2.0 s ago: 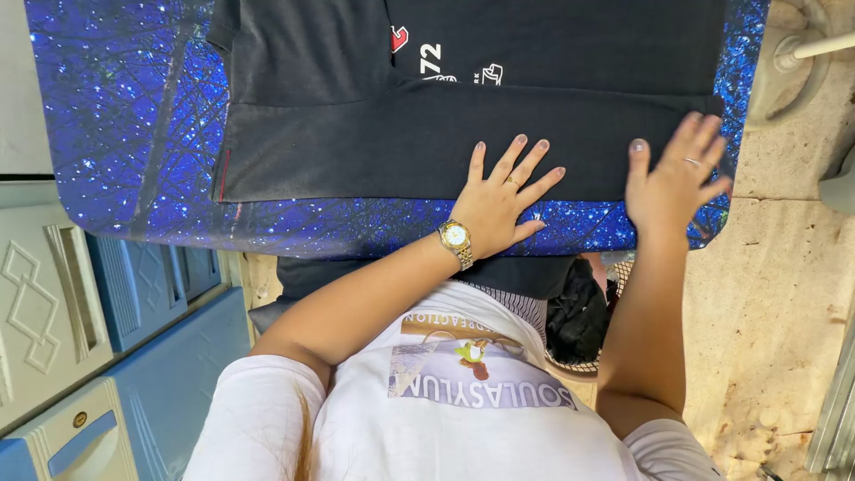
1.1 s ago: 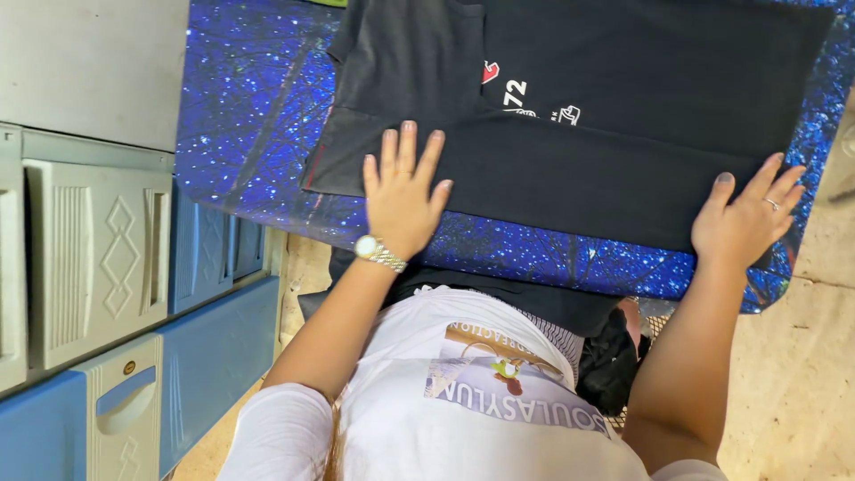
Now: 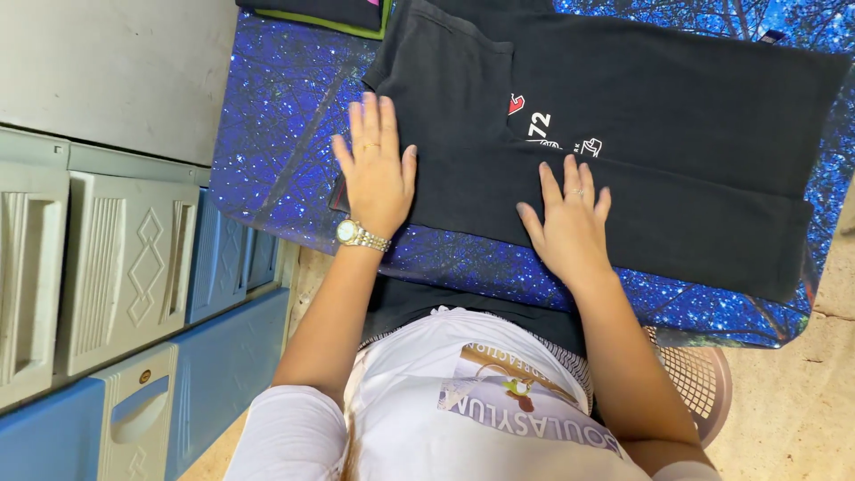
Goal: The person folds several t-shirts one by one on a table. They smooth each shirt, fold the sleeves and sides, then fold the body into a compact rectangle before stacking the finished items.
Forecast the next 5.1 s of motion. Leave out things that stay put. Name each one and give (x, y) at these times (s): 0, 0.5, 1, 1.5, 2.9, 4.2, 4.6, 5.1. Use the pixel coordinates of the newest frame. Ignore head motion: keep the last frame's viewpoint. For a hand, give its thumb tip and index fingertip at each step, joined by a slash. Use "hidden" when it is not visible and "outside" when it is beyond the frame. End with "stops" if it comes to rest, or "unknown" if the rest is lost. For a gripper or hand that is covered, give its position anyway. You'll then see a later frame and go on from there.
left hand: (413, 149)/(383, 99) (428, 164)/(404, 117) (431, 162)/(408, 112) (435, 165)/(411, 117) (398, 161)/(375, 121) (468, 211)/(462, 162) (463, 189)/(460, 150) (388, 121)/(372, 126)
right hand: (519, 205)/(541, 160) (416, 113)/(401, 79) (427, 5)/(437, 5) (442, 127)/(453, 70) (473, 195)/(466, 189) (395, 97)/(397, 77) (467, 199)/(475, 154) (465, 210)/(470, 170)

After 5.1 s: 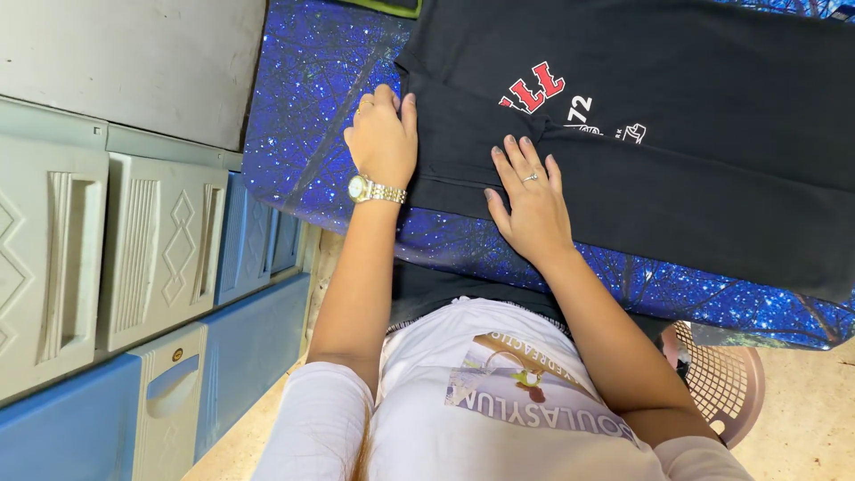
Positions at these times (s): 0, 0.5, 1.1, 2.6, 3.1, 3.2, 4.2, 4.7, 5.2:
black t-shirt with red and white print: (615, 136) (622, 137) (638, 131) (617, 157) (653, 175) (646, 177) (630, 167) (637, 164) (636, 164)
left hand: (410, 99)/(394, 105) (412, 97)/(398, 73) (474, 4)/outside (407, 93)/(396, 74) (429, 131)/(407, 116) (434, 129)/(412, 113) (458, 73)/(465, 58) (454, 68)/(456, 65) (502, 111)/(501, 90)
right hand: (489, 194)/(495, 152) (490, 192)/(496, 150) (754, 81)/(770, 58) outside (704, 153)/(705, 146) (622, 137)/(619, 134) (527, 114)/(532, 90) (536, 99)/(551, 86) (514, 105)/(518, 57)

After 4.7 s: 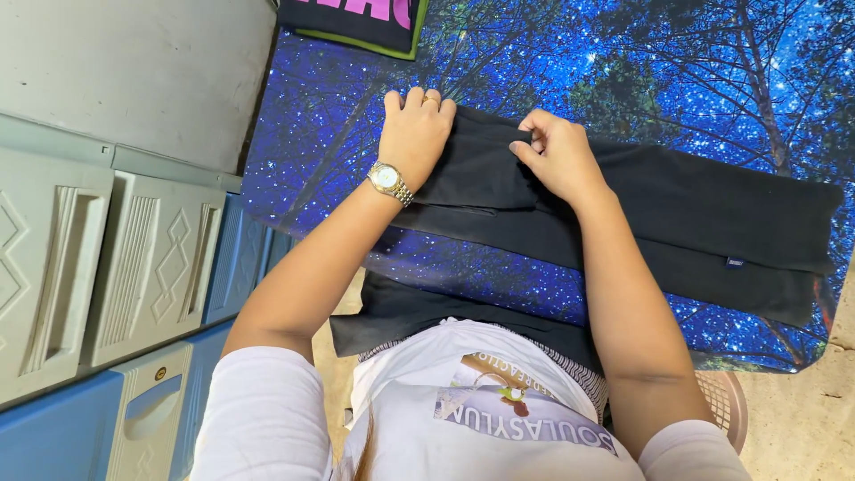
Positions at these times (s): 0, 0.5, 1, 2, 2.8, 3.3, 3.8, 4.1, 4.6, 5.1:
black t-shirt with red and white print: (601, 214) (599, 214) (599, 214) (575, 208) (577, 208) (600, 206) stops
left hand: (438, 116)/(440, 113) (482, 156)/(481, 137) (481, 168)/(464, 113) (616, 240)/(638, 215) (623, 242)/(647, 214) (627, 267)/(640, 216) (610, 260)/(624, 204) (594, 225)/(595, 164) stops
right hand: (513, 148)/(526, 136) (490, 154)/(494, 113) (478, 188)/(498, 139) (789, 286)/(784, 279) (797, 296)/(788, 290) (715, 223)/(729, 192) (718, 218)/(772, 194) (630, 209)/(663, 172) (599, 176)/(617, 137) (684, 208)/(738, 183)

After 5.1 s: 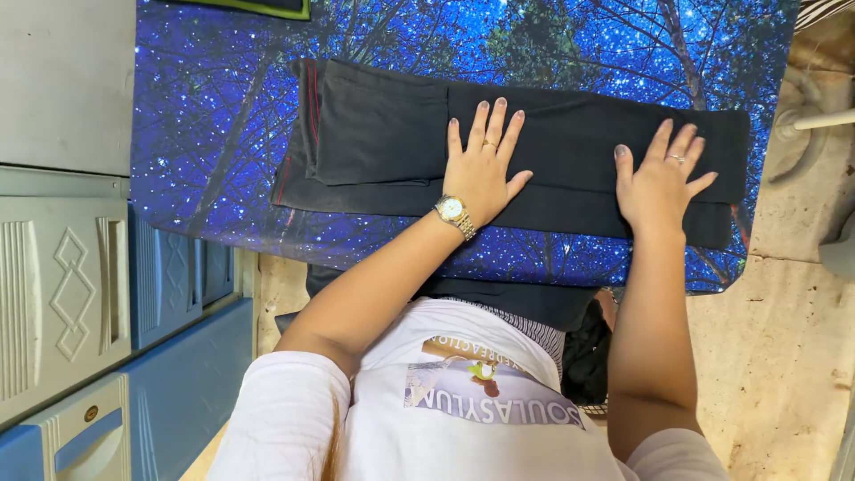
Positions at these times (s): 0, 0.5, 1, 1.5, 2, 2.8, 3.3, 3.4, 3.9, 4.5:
black t-shirt with red and white print: (518, 158) (518, 158) (518, 158) (518, 158) (547, 168) (466, 137) (519, 156) (523, 151) (528, 156) (530, 155)
left hand: (526, 174)/(516, 111) (484, 162)/(478, 116) (502, 151)/(484, 87) (322, 133)/(270, 84) (326, 179)/(310, 172) (417, 219)/(412, 167) (453, 247)/(467, 214) (456, 243)/(470, 212) (506, 127)/(504, 79) (447, 63)/(424, 62)
right hand: (614, 148)/(664, 114) (562, 160)/(587, 117) (550, 153)/(583, 112) (637, 169)/(685, 141) (334, 131)/(356, 122) (299, 92)/(332, 43) (581, 171)/(622, 139) (586, 172)/(630, 138) (504, 128)/(525, 86) (633, 108)/(647, 117)

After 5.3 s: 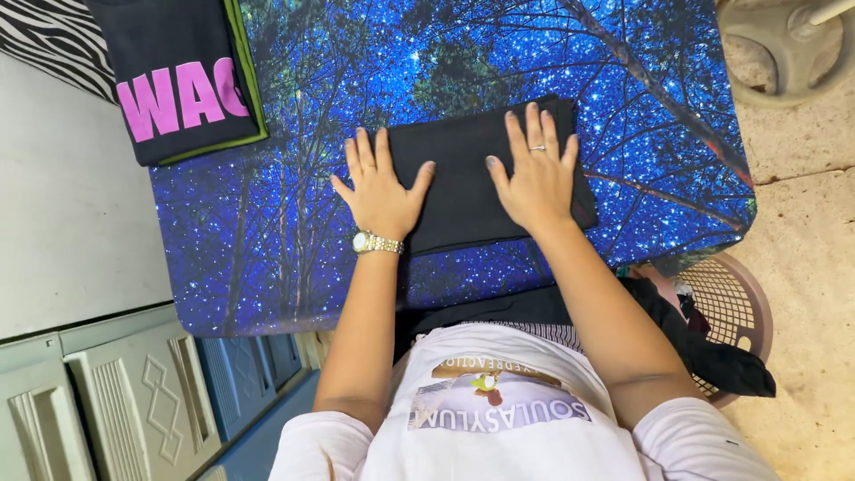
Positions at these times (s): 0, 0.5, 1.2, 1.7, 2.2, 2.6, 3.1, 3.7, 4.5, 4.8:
black t-shirt with red and white print: (470, 176) (470, 176) (456, 190) (415, 216) (172, 76) (143, 41) (150, 45) (167, 48) stops
plain dark gray t-shirt: (695, 347) (695, 347) (695, 347) (695, 347) (695, 347) (695, 347) (695, 347) (695, 347) (695, 347) (686, 329)
left hand: (430, 168)/(379, 132) (413, 200)/(378, 161) (374, 201)/(383, 189) (346, 252)/(355, 223) (175, 162)/(157, 135) (173, 106)/(162, 92) (113, 140)/(112, 138) (193, 111)/(113, 85) (563, 253)/(608, 202) (558, 258)/(607, 212)
right hand: (490, 161)/(510, 116) (467, 188)/(482, 139) (431, 296)/(415, 288) (477, 211)/(471, 188) (216, 5)/outside (159, 41)/(168, 37) (210, 91)/(212, 61) (266, 143)/(263, 107) (592, 285)/(596, 278) (589, 337)/(641, 354)

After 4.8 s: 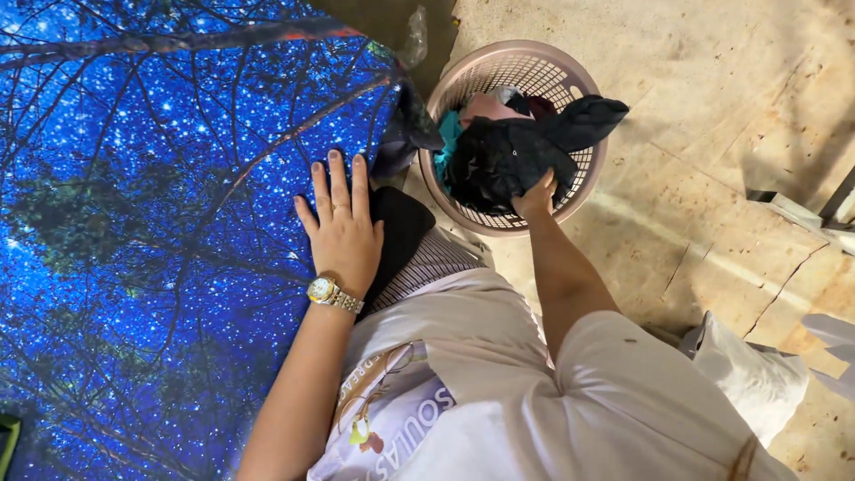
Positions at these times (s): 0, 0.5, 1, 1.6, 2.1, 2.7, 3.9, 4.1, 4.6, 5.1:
plain dark gray t-shirt: (521, 158) (518, 158) (470, 160) (182, 337) outside outside outside outside outside outside
left hand: (382, 222)/(355, 159) (382, 229)/(354, 165) (420, 247)/(396, 177) (108, 410)/(116, 349) (129, 477)/(96, 472) (179, 406)/(95, 437) outside outside outside outside
right hand: (511, 192)/(555, 160) (516, 169)/(528, 175) (420, 205)/(440, 191) (390, 162)/(353, 138) outside (132, 330)/(133, 328) unknown

